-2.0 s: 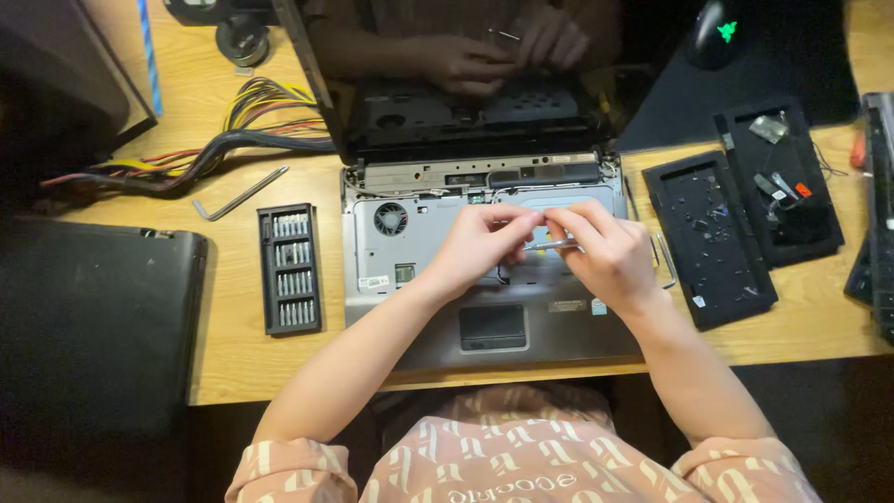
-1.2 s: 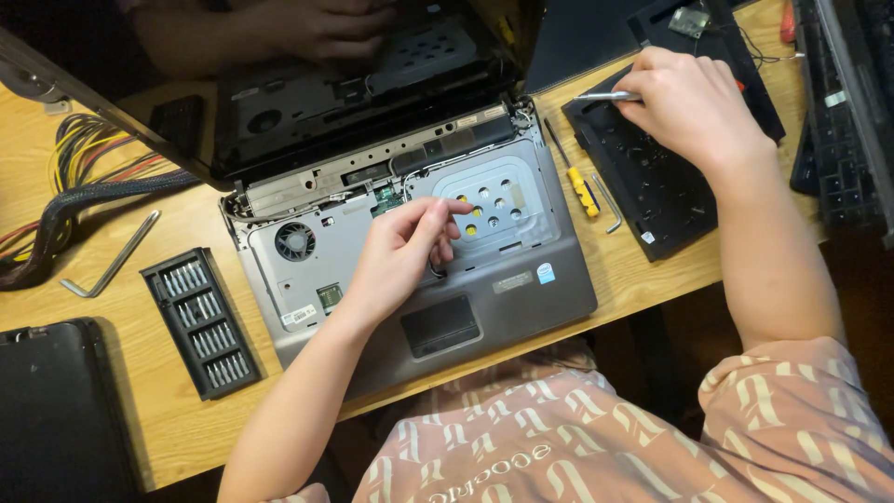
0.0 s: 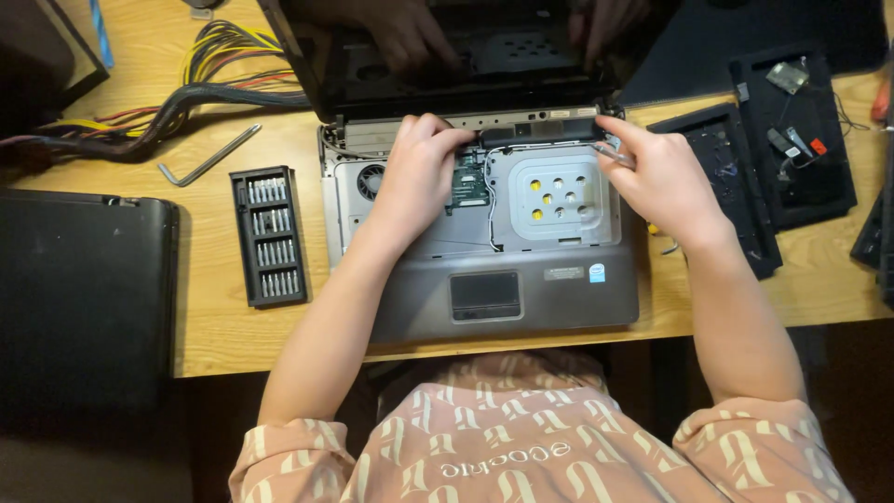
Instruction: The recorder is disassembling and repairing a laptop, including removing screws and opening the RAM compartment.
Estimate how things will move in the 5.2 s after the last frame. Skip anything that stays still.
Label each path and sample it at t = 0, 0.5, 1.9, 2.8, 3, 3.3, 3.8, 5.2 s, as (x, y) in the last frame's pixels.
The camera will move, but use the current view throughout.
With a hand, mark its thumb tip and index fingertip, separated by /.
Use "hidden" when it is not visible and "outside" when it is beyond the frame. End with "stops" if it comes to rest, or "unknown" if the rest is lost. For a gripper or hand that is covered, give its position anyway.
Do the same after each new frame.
silver precision screwdriver: (615, 154) (618, 113) (531, 145) (533, 148) (535, 149) (535, 153) (537, 154) (536, 161)
left hand: (452, 151)/(470, 136) (472, 166)/(479, 149) (458, 227)/(486, 176) stops
right hand: (600, 157)/(603, 116) (623, 145)/(621, 99) (508, 153)/(514, 153) (508, 154)/(517, 156) (510, 155)/(522, 157) (508, 160)/(513, 156) stops

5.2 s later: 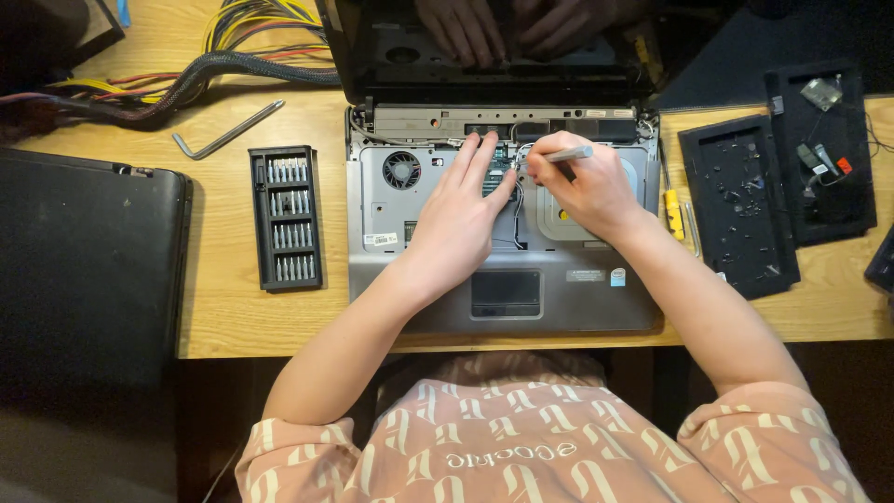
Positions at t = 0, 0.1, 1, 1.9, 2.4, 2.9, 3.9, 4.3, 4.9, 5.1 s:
silver precision screwdriver: (559, 156) (567, 151) (566, 147) (558, 150) (559, 149) (567, 144) (567, 143) (578, 139) (675, 158) (654, 105)
left hand: (474, 219)/(509, 169) (473, 218)/(510, 171) (472, 217)/(509, 170) (475, 217)/(509, 169) (475, 219)/(509, 169) (474, 217)/(508, 167) (474, 216)/(508, 168) (489, 211)/(508, 169) (528, 141)/(527, 118) (537, 128)/(536, 111)
right hand: (532, 159)/(535, 155) (538, 152)/(541, 151) (538, 149)/(542, 148) (532, 154)/(535, 152) (531, 153)/(533, 152) (541, 145)/(545, 146) (540, 144)/(544, 147) (559, 139)/(557, 143) (649, 154)/(635, 172) (650, 119)/(648, 106)

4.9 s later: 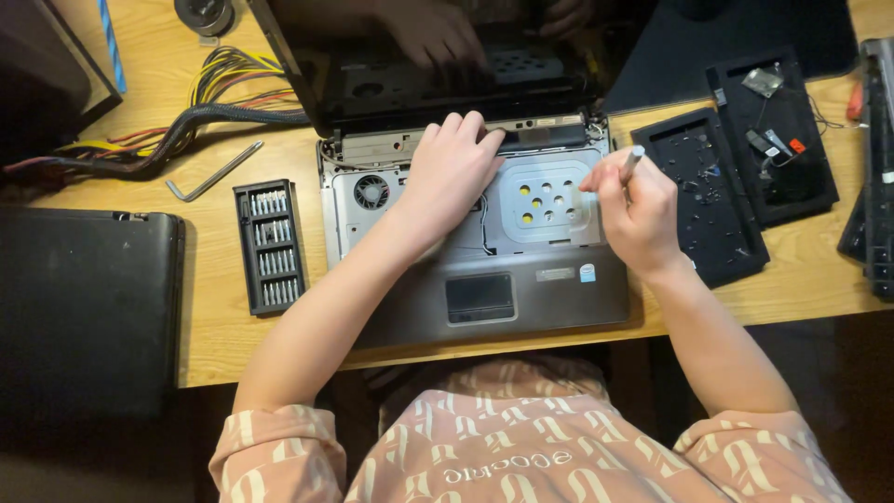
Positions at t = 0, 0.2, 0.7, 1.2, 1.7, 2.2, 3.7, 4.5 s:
silver precision screwdriver: (630, 166) (608, 120) (566, 141) (565, 149) (586, 140) (574, 145) (651, 136) (627, 199)
black laptop speaker bar: (538, 137) (538, 137) (548, 125) (543, 125) (531, 133) (529, 133) (517, 147) (482, 202)
left hand: (497, 164)/(493, 143) (504, 152)/(501, 136) (503, 153)/(501, 125) (508, 154)/(499, 124) (506, 155)/(494, 127) (507, 154)/(496, 128) (488, 125)/(499, 108) (458, 232)/(467, 202)
right hand: (605, 165)/(596, 182) (605, 133)/(603, 122) (569, 154)/(586, 125) (571, 156)/(582, 125) (576, 149)/(588, 131) (564, 149)/(574, 118) (608, 143)/(599, 127) (628, 228)/(634, 197)

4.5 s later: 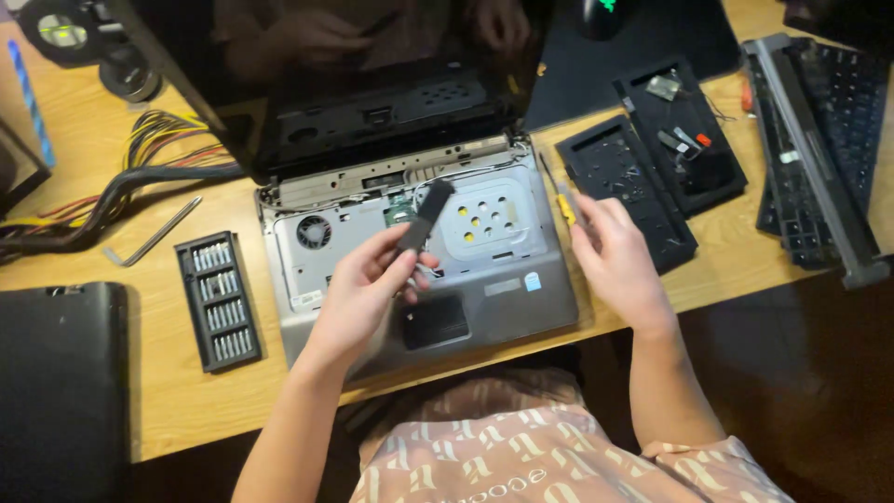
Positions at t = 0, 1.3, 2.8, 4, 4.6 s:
black laptop speaker bar: (420, 224) (485, 268) (447, 259) (156, 317) (126, 313)
black screwdriver bit case: (218, 302) (218, 302) (218, 302) (207, 270) (225, 294)
left hand: (411, 254)/(417, 225) (452, 278)/(489, 264) (476, 278)/(456, 225) (256, 281)/(197, 270) (150, 326)/(120, 312)
right hand: (574, 227)/(574, 198) (502, 242)/(489, 246) (492, 277)/(487, 252) (486, 294)/(478, 290) (504, 283)/(496, 276)

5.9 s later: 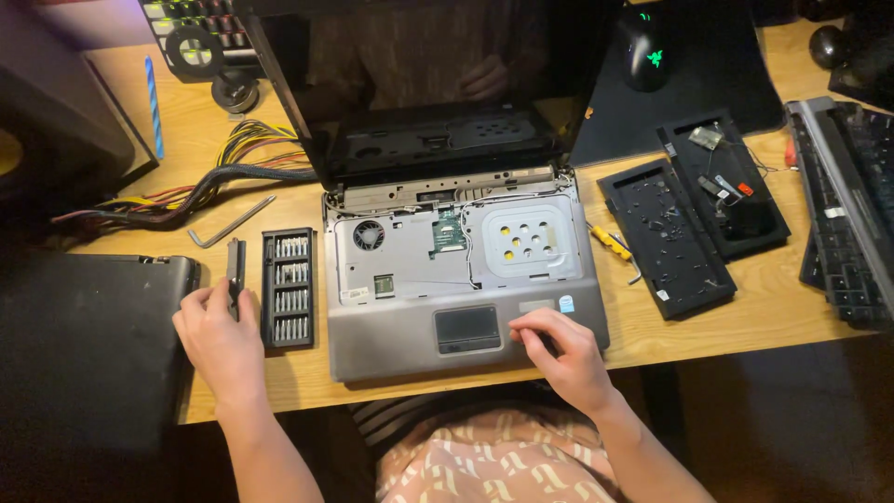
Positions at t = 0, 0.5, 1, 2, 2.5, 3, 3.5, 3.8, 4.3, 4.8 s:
yellow-handled screwdriver: (609, 242) (609, 242) (609, 242) (609, 242) (609, 242) (609, 242) (609, 242) (609, 242) (621, 255) (541, 196)
left hand: (245, 294)/(227, 281) (494, 394)/(503, 357) (480, 376)/(501, 352) (490, 363)/(509, 328) (243, 170)/(257, 156) unknown
right hand: (524, 333)/(517, 325) (523, 370)/(509, 330) (532, 364)/(515, 328) (554, 315)/(550, 299) (736, 67)/(701, 87) (702, 46)/(669, 73) (689, 59)/(646, 79) (600, 191)/(603, 192) (613, 260)/(634, 251) (540, 213)/(529, 189)

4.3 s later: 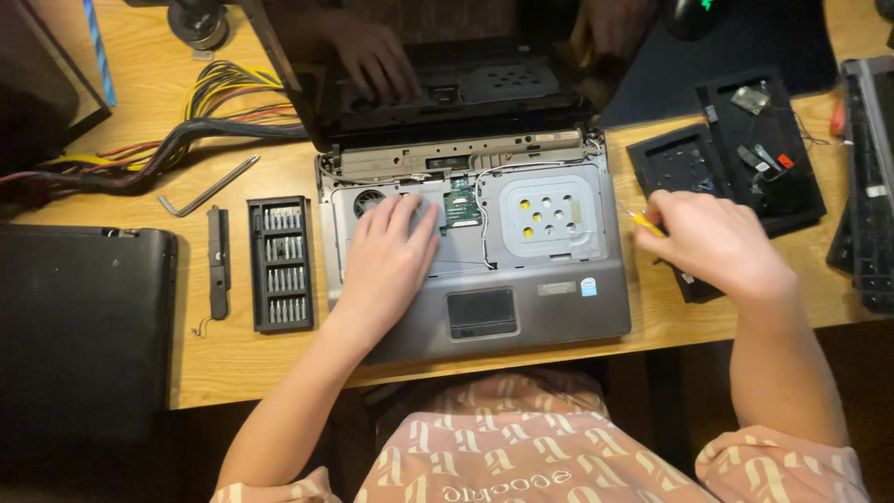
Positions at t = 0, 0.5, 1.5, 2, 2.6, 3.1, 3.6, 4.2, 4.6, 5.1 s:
yellow-handled screwdriver: (647, 224) (570, 164) (490, 147) (463, 154) (466, 160) (450, 148) (466, 133) (463, 143) (454, 145) (445, 139)
left hand: (434, 241)/(432, 205) (447, 248)/(438, 204) stops
right hand: (638, 229)/(660, 219) (572, 180)/(560, 151) (476, 154)/(476, 151) (462, 168)/(463, 147) (464, 177)/(467, 153) (454, 170)/(448, 153) (455, 151)/(457, 145) (441, 154)/(449, 154) (436, 165)/(442, 159) (423, 164)/(437, 154)

